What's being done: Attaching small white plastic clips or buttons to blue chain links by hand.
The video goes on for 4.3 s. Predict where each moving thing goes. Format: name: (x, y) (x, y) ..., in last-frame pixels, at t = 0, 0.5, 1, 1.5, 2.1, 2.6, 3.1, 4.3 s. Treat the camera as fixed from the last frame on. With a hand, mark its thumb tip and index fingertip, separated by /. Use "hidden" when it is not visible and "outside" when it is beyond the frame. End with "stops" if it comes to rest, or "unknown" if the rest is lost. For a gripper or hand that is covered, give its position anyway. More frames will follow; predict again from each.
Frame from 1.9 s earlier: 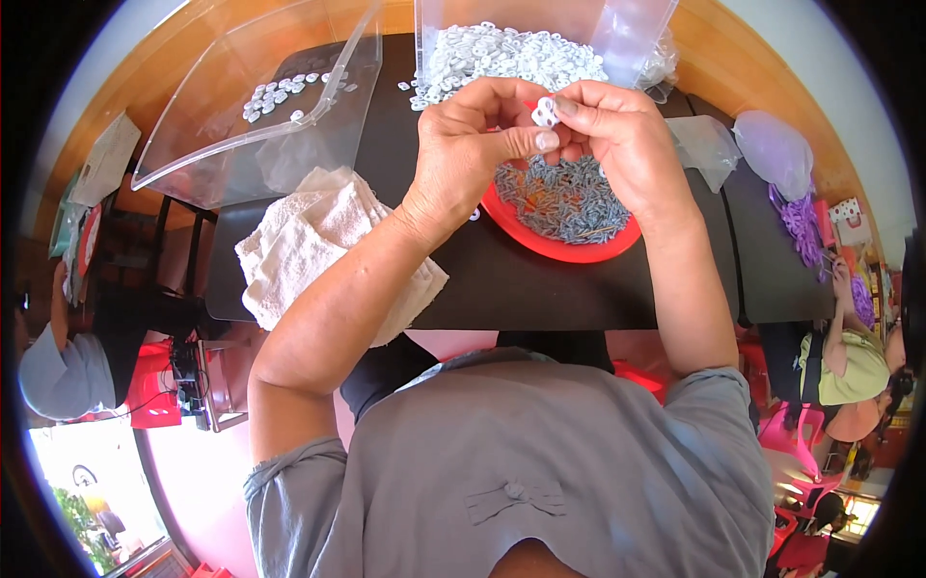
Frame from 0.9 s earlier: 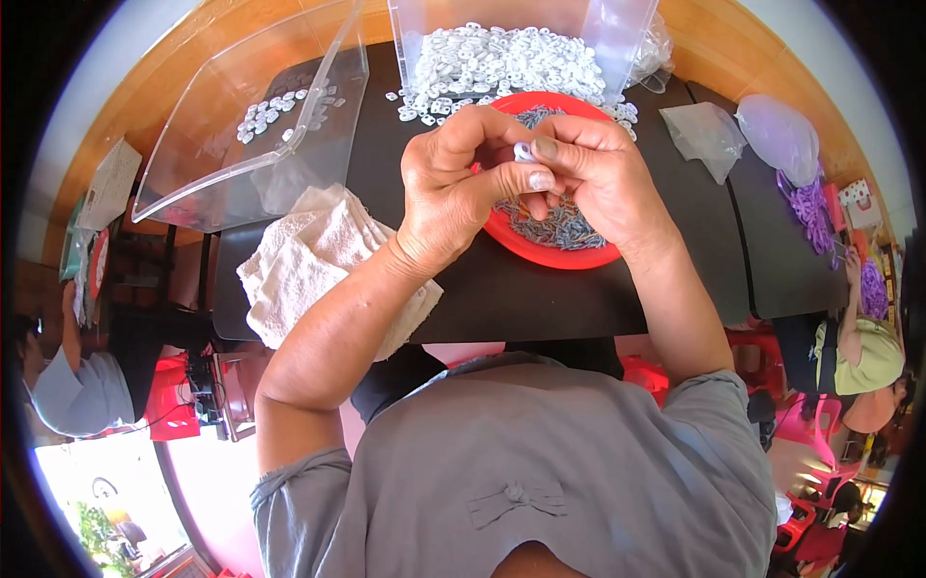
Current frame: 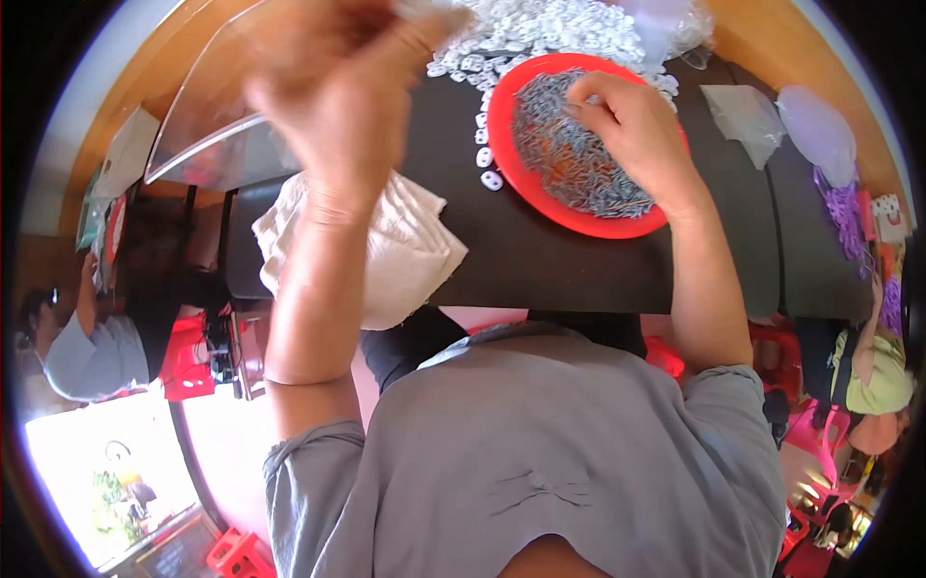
left hand: (433, 17)/(408, 5) (461, 72)/(453, 66) (476, 140)/(471, 123) (476, 123)/(470, 113) (471, 79)/(468, 80) (535, 74)/(530, 79) (537, 88)/(534, 92) (545, 98)/(548, 104)
right hand: (572, 109)/(573, 105) (582, 121)/(585, 114) (571, 138)/(571, 133) (565, 150)/(564, 146) (563, 140)/(562, 138) (559, 105)/(562, 104) (563, 97)/(560, 104) (569, 88)/(566, 90)

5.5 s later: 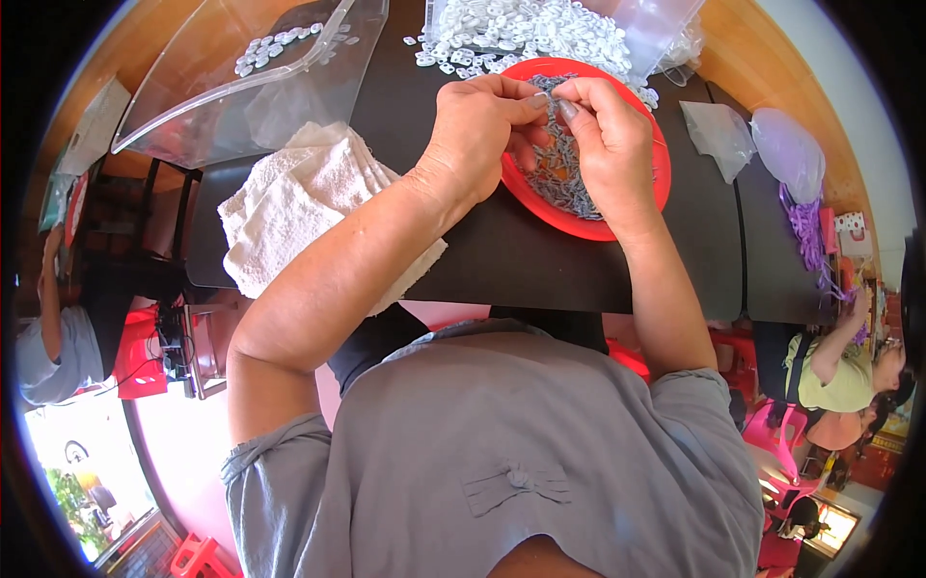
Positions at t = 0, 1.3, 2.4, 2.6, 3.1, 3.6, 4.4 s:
left hand: (541, 98)/(540, 104) (543, 101)/(541, 115) (541, 109)/(537, 120) (516, 78)/(512, 86) (479, 44)/(480, 54) (481, 52)/(483, 63) (515, 53)/(532, 63)
right hand: (569, 104)/(563, 96) (563, 116)/(560, 105) (555, 124)/(556, 114) (552, 110)/(562, 95) (506, 162)/(511, 163) (502, 181)/(497, 180) (549, 117)/(550, 109)

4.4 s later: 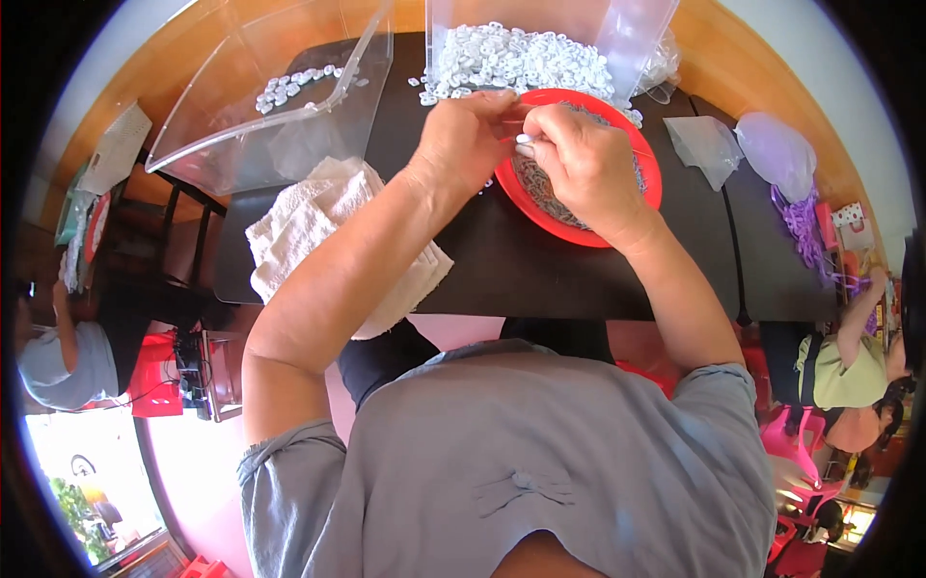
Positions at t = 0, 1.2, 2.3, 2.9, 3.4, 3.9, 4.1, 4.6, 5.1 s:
white plastic clip: hidden (526, 77) (550, 98) (556, 103) hidden hidden hidden hidden hidden
white plastic clip: (524, 140) (513, 138) (573, 96) (567, 100) (572, 120) (571, 123) stops
left hand: (502, 88)/(518, 96) (523, 77)/(529, 84) (547, 101)/(550, 106) (559, 107)/(555, 114) (585, 139)/(581, 114) (585, 141)/(576, 115) (587, 142)/(573, 122) (585, 141)/(571, 122) (590, 144)/(565, 126)
right hand: (534, 143)/(533, 135) (526, 145)/(517, 134) (583, 98)/(571, 100) (578, 102)/(568, 102) (589, 112)/(575, 122) (586, 112)/(575, 129) stops

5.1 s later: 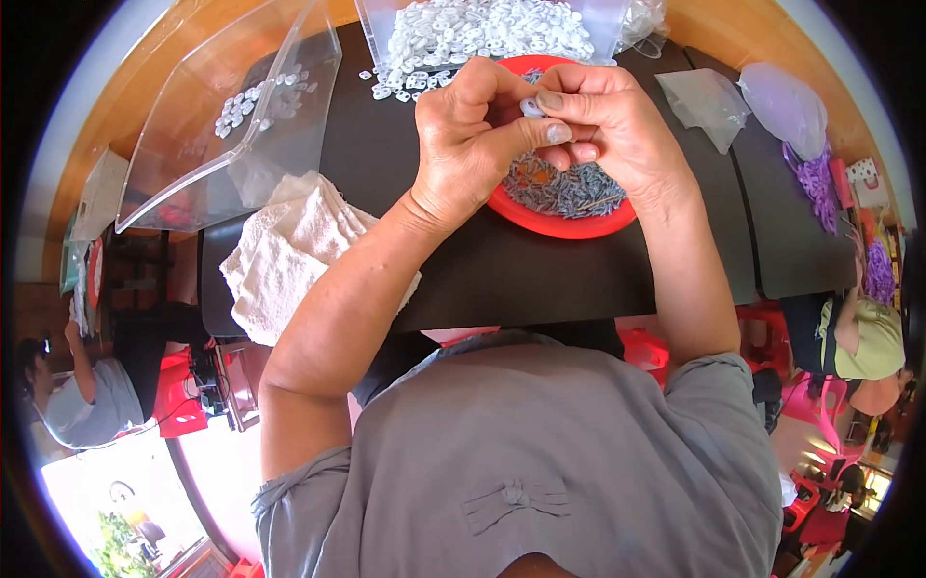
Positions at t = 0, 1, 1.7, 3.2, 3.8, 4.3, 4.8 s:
left hand: (560, 124)/(527, 106) (550, 121)/(523, 103) (237, 28)/(227, 24) (516, 99)/(507, 88) (498, 93)/(499, 102) (506, 99)/(506, 110) (512, 106)/(507, 116)
right hand: (542, 89)/(535, 110) (547, 87)/(538, 105) (526, 149)/(534, 138) (536, 98)/(518, 94) (528, 98)/(513, 96) (529, 94)/(514, 85) (536, 99)/(516, 81)

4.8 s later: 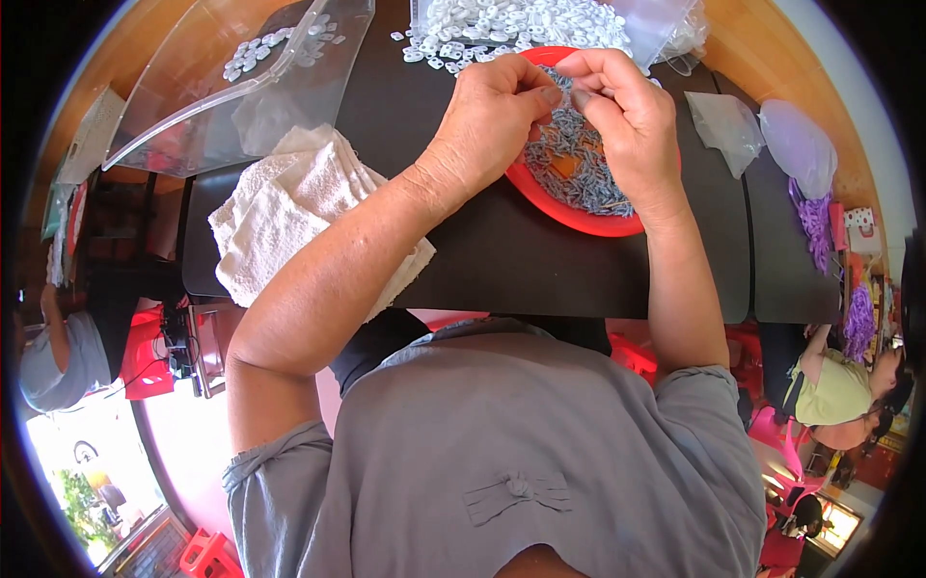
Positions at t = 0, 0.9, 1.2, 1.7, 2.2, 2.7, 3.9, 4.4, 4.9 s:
left hand: (556, 93)/(547, 102) (555, 95)/(546, 102) (555, 95)/(547, 103) (555, 94)/(545, 103) (553, 99)/(553, 103) (541, 76)/(542, 90) (546, 78)/(541, 90) (543, 77)/(539, 87) (541, 85)/(539, 92)
right hand: (583, 91)/(567, 69) (587, 91)/(570, 68) (586, 93)/(570, 70) (587, 96)/(572, 74) (577, 97)/(558, 76) (580, 83)/(568, 62) (576, 86)/(565, 74) (569, 83)/(568, 76) (561, 86)/(562, 81)

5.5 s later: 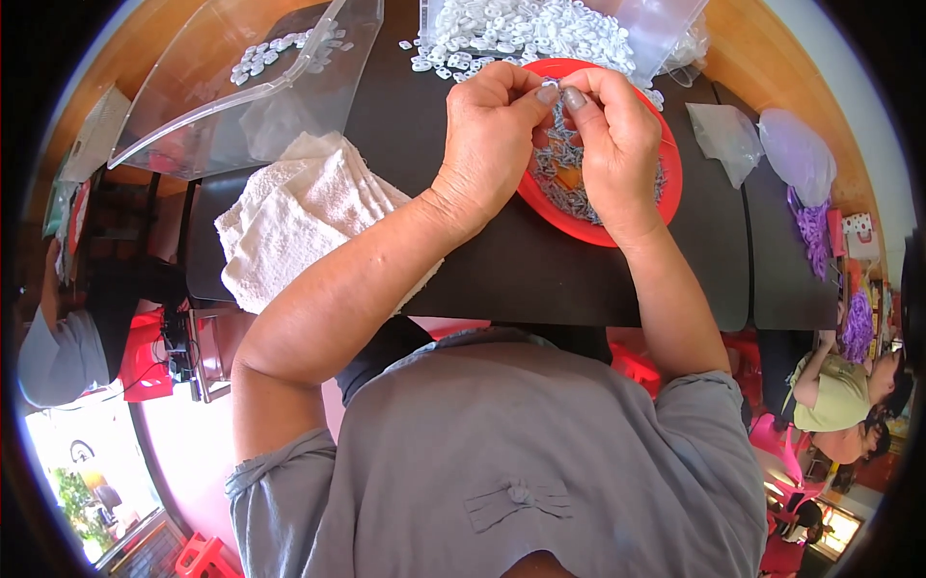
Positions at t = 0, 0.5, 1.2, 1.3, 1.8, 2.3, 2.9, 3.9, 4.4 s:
white plastic clip: (550, 85) (541, 94) (551, 85) (550, 89) hidden hidden (543, 77) (544, 80) (570, 89)
left hand: (552, 90)/(549, 99) (545, 96)/(543, 101) (546, 89)/(542, 99) (547, 94)/(542, 103) (554, 133)/(546, 137) (554, 139)/(544, 142) (541, 79)/(540, 88) (542, 84)/(542, 95) (579, 98)/(565, 88)
right hand: (573, 91)/(569, 87) (563, 102)/(561, 98) (570, 96)/(566, 85) (569, 99)/(566, 92) (547, 60)/(543, 58) (497, 41)/(497, 34) (588, 77)/(574, 80) (578, 81)/(568, 81) (597, 79)/(578, 90)

